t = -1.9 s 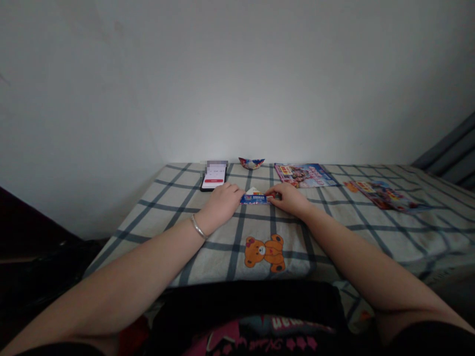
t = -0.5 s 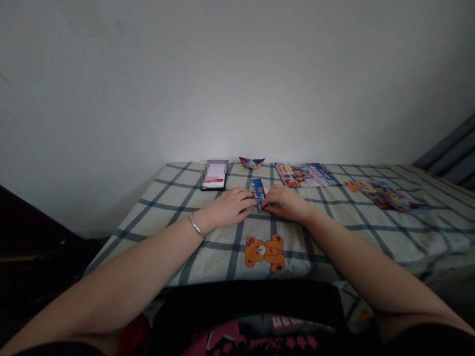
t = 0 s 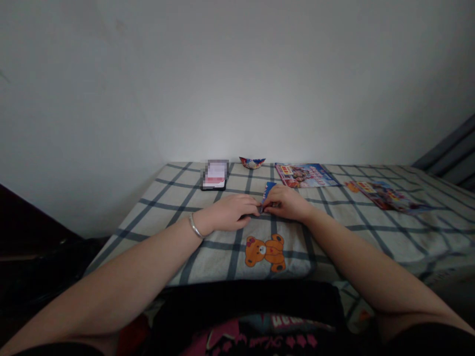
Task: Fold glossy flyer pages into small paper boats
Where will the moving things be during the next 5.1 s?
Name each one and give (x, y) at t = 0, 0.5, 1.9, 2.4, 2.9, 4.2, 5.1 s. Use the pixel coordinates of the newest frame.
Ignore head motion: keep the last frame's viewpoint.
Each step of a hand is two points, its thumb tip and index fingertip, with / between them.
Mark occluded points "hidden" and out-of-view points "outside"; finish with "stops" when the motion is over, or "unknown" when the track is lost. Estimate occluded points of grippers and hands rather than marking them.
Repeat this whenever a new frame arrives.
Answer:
folded colorful glossy flyer page: (266, 193) (266, 193) (268, 195) (268, 195) (267, 194) (261, 205) (261, 193)
left hand: (248, 218)/(259, 218) (249, 218)/(259, 217) (254, 221)/(260, 217) (252, 219)/(260, 214) (252, 213)/(260, 213) (255, 218)/(261, 203) (246, 195)/(251, 194)
right hand: (264, 211)/(263, 209) (263, 209)/(264, 209) (277, 207)/(268, 212) (281, 204)/(272, 209) (276, 196)/(271, 183) (268, 204)/(267, 195) (275, 190)/(272, 191)

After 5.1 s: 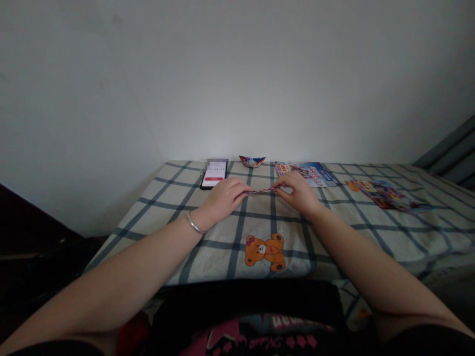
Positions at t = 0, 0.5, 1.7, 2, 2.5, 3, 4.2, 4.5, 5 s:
left hand: (246, 194)/(251, 192) (243, 201)/(250, 202) (245, 219)/(261, 214) (244, 218)/(262, 216) (246, 220)/(262, 215) (256, 224)/(264, 211) (256, 221)/(263, 214) (255, 219)/(261, 215) (255, 220)/(262, 209)
right hand: (275, 189)/(272, 189) (272, 199)/(266, 202) (268, 208)/(265, 209) (267, 207)/(265, 208) (265, 206)/(265, 205) (266, 203)/(266, 203) (267, 205)/(261, 193) (268, 202)/(263, 189) (274, 198)/(266, 185)

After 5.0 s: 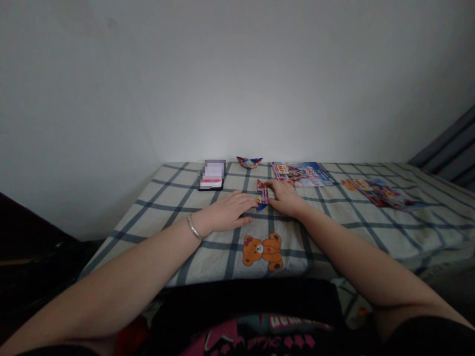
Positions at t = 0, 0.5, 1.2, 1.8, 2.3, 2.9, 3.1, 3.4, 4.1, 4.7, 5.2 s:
folded colorful glossy flyer page: (263, 196) (260, 198) (263, 195) (257, 196) (256, 198) (254, 199) (254, 199) (256, 202) (257, 206) (256, 208) (255, 204)
left hand: (252, 220)/(259, 209) (252, 216)/(257, 197) (253, 214)/(261, 191) (258, 207)/(254, 179) (255, 205)/(253, 174) (249, 197)/(252, 176) (248, 197)/(253, 177) (247, 198)/(255, 183) (247, 203)/(254, 193) (245, 208)/(253, 208) (246, 199)/(248, 192)
right hand: (271, 198)/(263, 186) (266, 199)/(260, 180) (261, 199)/(261, 172) (255, 202)/(255, 173) (255, 201)/(253, 174) (258, 200)/(252, 179) (260, 199)/(253, 181) (265, 204)/(257, 190) (270, 205)/(258, 197) (269, 210)/(254, 211) (265, 201)/(257, 194)

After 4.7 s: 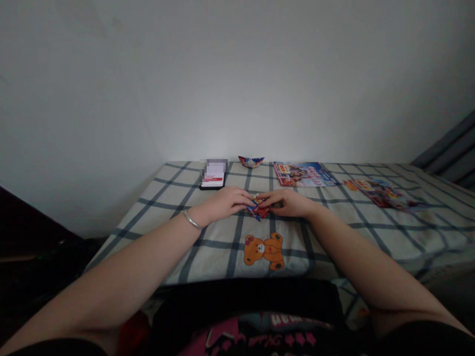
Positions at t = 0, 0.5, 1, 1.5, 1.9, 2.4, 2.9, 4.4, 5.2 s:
folded colorful glossy flyer page: (258, 208) (257, 204) (250, 205) (251, 200) (254, 202) (252, 202) (253, 201) (256, 201) (256, 200)
left hand: (247, 208)/(255, 207) (248, 198)/(250, 192) (241, 194)/(247, 195) (242, 193)/(248, 190) (244, 196)/(249, 193) (243, 200)/(246, 199) (242, 202)/(245, 201) (259, 208)/(257, 192) (256, 206)/(253, 190)
right hand: (270, 209)/(256, 210) (267, 200)/(258, 194) (270, 197)/(266, 200) (264, 200)/(261, 195) (265, 195)/(260, 192) (262, 204)/(258, 206) unknown

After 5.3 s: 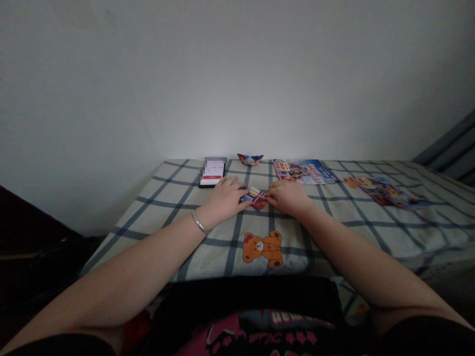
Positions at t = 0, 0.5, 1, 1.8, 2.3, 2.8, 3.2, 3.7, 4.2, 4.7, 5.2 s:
folded colorful glossy flyer page: (255, 198) (255, 198) (254, 200) (252, 200) (252, 201) (252, 201) (254, 204) (256, 204) (255, 204) (255, 206) (257, 208)
left hand: (250, 202)/(250, 193) (242, 205)/(242, 202) (243, 203)/(244, 202) (248, 208)/(252, 199) (249, 207)/(253, 199) (248, 204)/(247, 202) (247, 206)/(243, 205) (244, 204)/(240, 205) (243, 203)/(239, 206) (247, 205)/(242, 208) (247, 205)/(248, 199)
right hand: (267, 197)/(269, 199) (266, 198)/(269, 199) (265, 199)/(267, 199) (260, 208)/(255, 202) (262, 206)/(254, 205) (260, 206)/(254, 203) (263, 205)/(260, 206) (272, 203)/(269, 203) (267, 203)/(270, 204) (264, 202)/(268, 204) (260, 198)/(264, 200)

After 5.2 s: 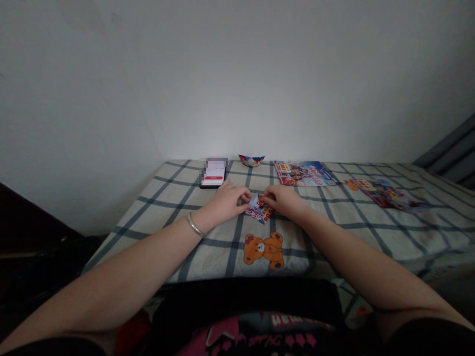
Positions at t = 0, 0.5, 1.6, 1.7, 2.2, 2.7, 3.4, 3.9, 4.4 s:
left hand: (248, 206)/(249, 200) (250, 203)/(252, 202) (252, 204)/(254, 198) (252, 203)/(254, 198) (253, 201)/(255, 197) (251, 207)/(257, 208) (243, 204)/(248, 208) unknown
right hand: (261, 199)/(265, 201) (260, 200)/(265, 201) (260, 201)/(261, 203) (260, 201)/(261, 203) (259, 200)/(261, 202) (260, 199)/(260, 198) (268, 207)/(263, 209) (277, 206)/(270, 211) (280, 207)/(274, 211)

